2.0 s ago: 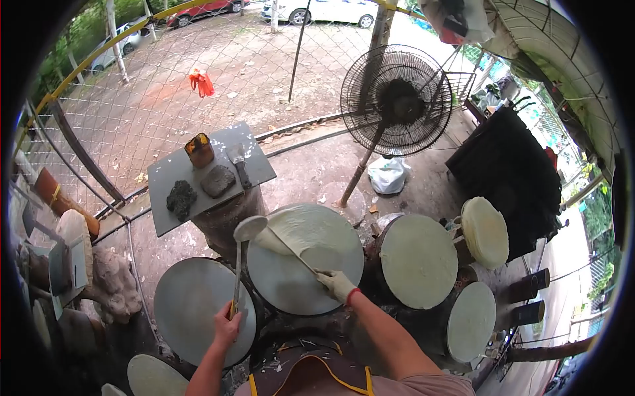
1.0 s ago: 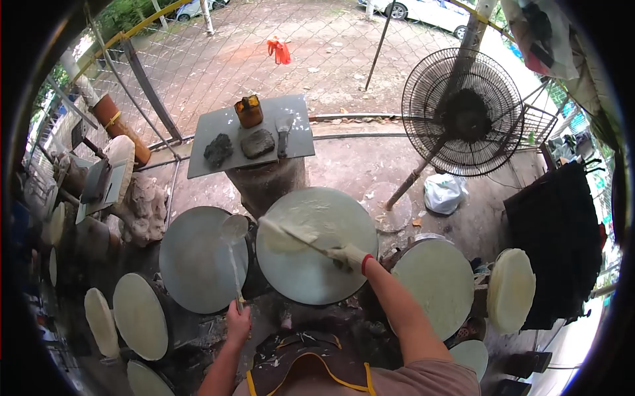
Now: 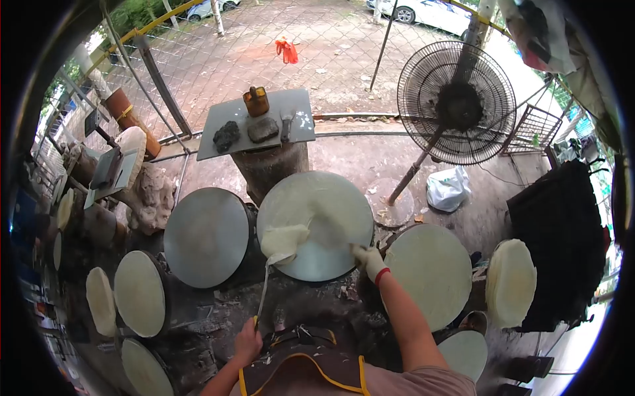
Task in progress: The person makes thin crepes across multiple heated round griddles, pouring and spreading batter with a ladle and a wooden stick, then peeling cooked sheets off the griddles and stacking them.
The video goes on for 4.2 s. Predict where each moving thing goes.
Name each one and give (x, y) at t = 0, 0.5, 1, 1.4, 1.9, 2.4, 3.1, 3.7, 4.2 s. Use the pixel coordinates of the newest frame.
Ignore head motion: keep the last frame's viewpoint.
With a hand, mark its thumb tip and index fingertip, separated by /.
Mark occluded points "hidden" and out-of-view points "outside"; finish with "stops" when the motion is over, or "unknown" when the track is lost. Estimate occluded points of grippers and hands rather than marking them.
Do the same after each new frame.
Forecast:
long-handled metal ladle: (265, 286) (228, 263) (163, 277) (164, 285) (203, 311) (242, 321) (242, 303) (252, 299) (272, 302)
flat wooden spreading stick: (342, 240) (276, 284) (262, 281) (286, 293) (315, 302) (349, 295) (351, 260) (344, 272) (358, 246)
left hand: (258, 332)/(253, 320) (217, 312)/(216, 299) (169, 318)/(170, 313) (173, 326)/(174, 322) (216, 351)/(216, 344) (257, 362)/(256, 356) (248, 347)/(249, 340) (249, 333)/(254, 327) (268, 332)/(271, 328)
right hand: (350, 246)/(350, 250) (276, 298)/(276, 295) (256, 289)/(263, 288) (279, 297)/(284, 300) (307, 308)/(311, 306) (351, 309)/(353, 307) (351, 271)/(355, 264) (341, 276)/(346, 270) (353, 256)/(351, 251)

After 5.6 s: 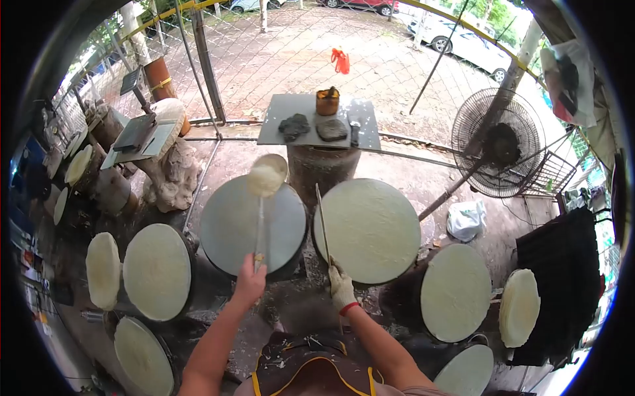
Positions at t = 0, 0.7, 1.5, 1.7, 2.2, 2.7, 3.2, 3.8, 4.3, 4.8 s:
long-handled metal ladle: (262, 213) (232, 191) (192, 210) (193, 217) (177, 226) (156, 257) (158, 292) (168, 304) (149, 321) (135, 336)
flat wooden spreading stick: (326, 243) (273, 237) (250, 219) (243, 216) (240, 218) (246, 201) (244, 228) (296, 209) (237, 286) (219, 290)
left hand: (263, 267)/(260, 259) (215, 223)/(216, 213) (173, 241)/(178, 224) (173, 249)/(177, 232) (174, 261)/(169, 246) (176, 286)/(173, 279) (183, 316)/(177, 308) (193, 330)/(188, 320) (163, 349)/(163, 338) (147, 365)/(148, 354)
right hand: (332, 267)/(331, 259) (268, 246)/(278, 243) (249, 227)/(256, 227) (244, 227)/(249, 227) (252, 224)/(254, 223) (257, 206)/(257, 208) (258, 223)/(261, 228) (290, 215)/(290, 216) (241, 299)/(242, 295) (215, 298)/(222, 296)

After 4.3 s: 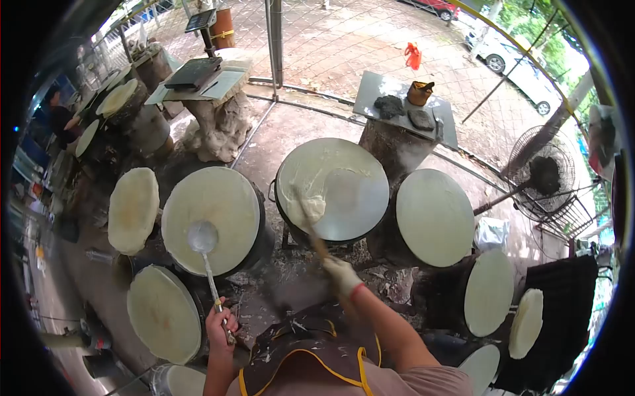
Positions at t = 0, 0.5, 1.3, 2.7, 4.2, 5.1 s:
long-handled metal ladle: (210, 276) (180, 293) (227, 304) (295, 271) (325, 241) (274, 303)
flat wooden spreading stick: (320, 247) (292, 249) (355, 259) (381, 209) (378, 223) (321, 262)
left hand: (223, 312)/(223, 299) (190, 330)/(192, 317) (240, 342)/(241, 336) (301, 314)/(302, 307) (338, 271)/(335, 271) (291, 333)/(293, 332)
right hand: (324, 261)/(322, 258) (286, 257)/(291, 256) (352, 261)/(350, 264) (382, 221)/(383, 213) (390, 232)/(384, 231) (341, 280)/(336, 270)

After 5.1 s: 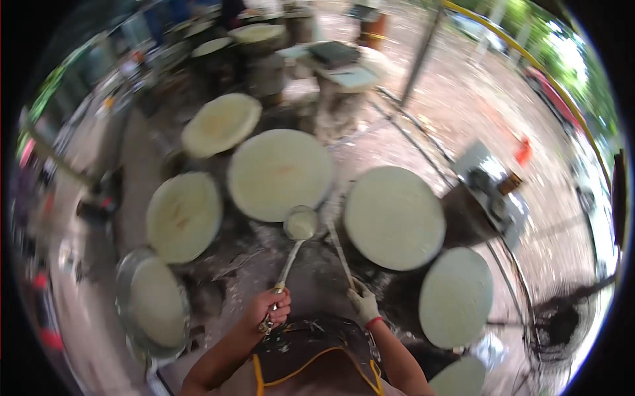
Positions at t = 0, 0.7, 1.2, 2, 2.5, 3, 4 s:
long-handled metal ladle: (290, 261) (120, 264) (120, 251) (157, 213) (148, 224) (142, 235) (127, 245)
flat wooden spreading stick: (344, 265) (203, 186) (194, 168) (326, 158) (312, 185) (267, 127) (184, 120)
thin round crepe: (184, 217) (177, 216) (167, 206) (274, 169) (273, 173) (247, 159) (207, 103)
left hand: (282, 294)/(285, 294) (126, 281)/(126, 280) (124, 267)/(125, 266) (153, 233)/(157, 232) (146, 240)/(149, 239) (141, 251)/(144, 250) (132, 257)/(134, 256)
right hand: (350, 290)/(351, 280) (204, 204)/(213, 202) (187, 189)/(191, 190) (318, 170)/(328, 173) (303, 188)/(306, 192) (260, 144)/(268, 145) (196, 113)/(199, 113)

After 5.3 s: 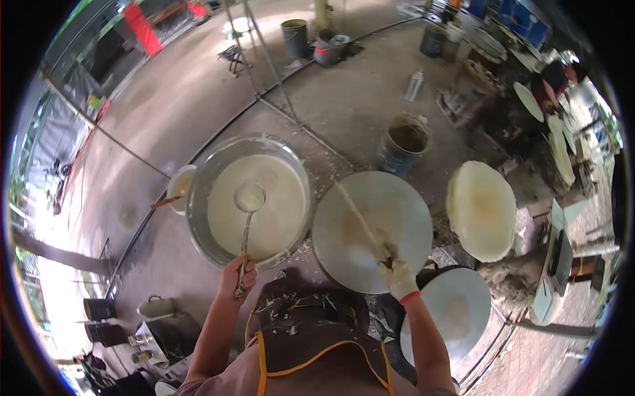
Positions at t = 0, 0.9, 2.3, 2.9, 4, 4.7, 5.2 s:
long-handled metal ladle: (246, 234) (227, 219) (458, 373) (469, 326) (464, 281) (459, 277) (434, 280)
flat wooden spreading stick: (372, 238) (254, 248) (403, 372) (438, 360) (450, 342) (459, 336) (475, 340)
left hand: (243, 256)/(247, 260) (225, 235)/(218, 239) (415, 388)/(414, 385) (444, 321)/(455, 315) (432, 261)/(451, 266) (418, 297)/(425, 289) (398, 313)/(399, 310)
right hand: (383, 265)/(389, 249) (253, 241)/(255, 243) (387, 389)/(396, 382) (429, 365)/(431, 365) (443, 354)/(442, 350) (451, 353)/(448, 348) (471, 351)/(467, 346)

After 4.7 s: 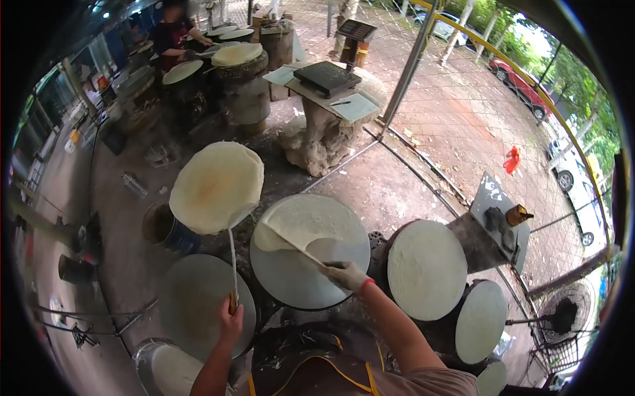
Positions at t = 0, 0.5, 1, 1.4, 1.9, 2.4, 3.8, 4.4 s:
long-handled metal ladle: (234, 257) (231, 286) (270, 311) (290, 324) (286, 331) (194, 329) (275, 373) (303, 361)
flat wooden spreading stick: (310, 256) (325, 234) (314, 247) (324, 263) (347, 297) (287, 322) (352, 314) (353, 333)
left hand: (240, 307)/(236, 297) (254, 327)/(253, 324) (283, 356)/(272, 347) (301, 370)/(290, 361) (287, 376)/(278, 367) (217, 379)/(215, 369) outside outside/(319, 389)
right hand: (327, 269)/(325, 267) (335, 240)/(332, 241) (328, 250)/(324, 250) (339, 264)/(336, 267) (363, 305)/(356, 303) (283, 332)/(286, 327) (359, 329)/(359, 324) (366, 339)/(366, 335)

